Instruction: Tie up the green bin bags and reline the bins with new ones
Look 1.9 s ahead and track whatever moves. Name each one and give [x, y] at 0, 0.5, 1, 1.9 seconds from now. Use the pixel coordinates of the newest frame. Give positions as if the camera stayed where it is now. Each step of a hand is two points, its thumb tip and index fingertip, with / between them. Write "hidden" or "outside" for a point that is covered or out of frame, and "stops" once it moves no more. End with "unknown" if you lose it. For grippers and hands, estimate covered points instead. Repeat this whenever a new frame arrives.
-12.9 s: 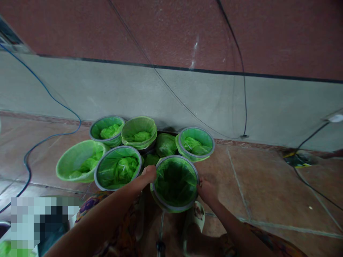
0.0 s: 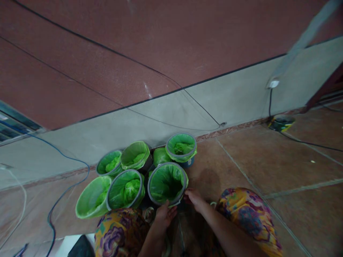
left hand: [169, 200]/[170, 201] [176, 200]/[176, 199] [177, 201]/[179, 197] [177, 200]/[178, 196]

